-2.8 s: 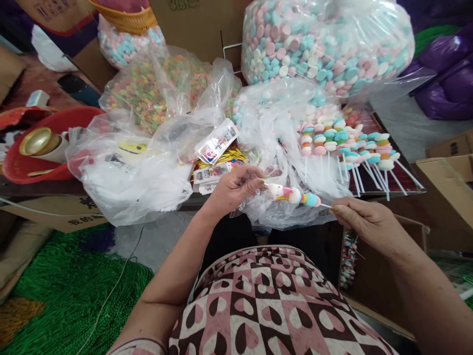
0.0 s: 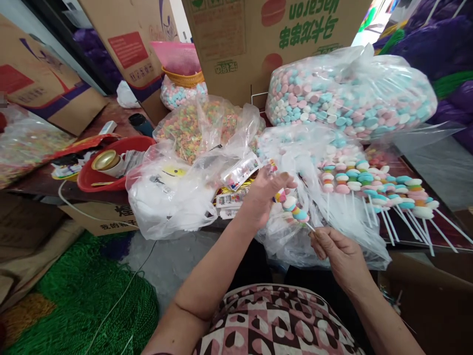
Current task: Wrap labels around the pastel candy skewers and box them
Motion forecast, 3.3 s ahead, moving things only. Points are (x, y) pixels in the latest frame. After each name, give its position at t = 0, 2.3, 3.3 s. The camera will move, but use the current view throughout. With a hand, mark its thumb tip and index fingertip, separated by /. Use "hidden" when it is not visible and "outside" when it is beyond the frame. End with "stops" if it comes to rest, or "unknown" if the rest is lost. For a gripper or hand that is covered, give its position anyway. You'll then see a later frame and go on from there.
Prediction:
clear printed candy wrapper: (273, 176) (273, 191) (275, 194)
left hand: (284, 169)/(285, 166) (283, 184)/(288, 191) (292, 200)/(298, 205)

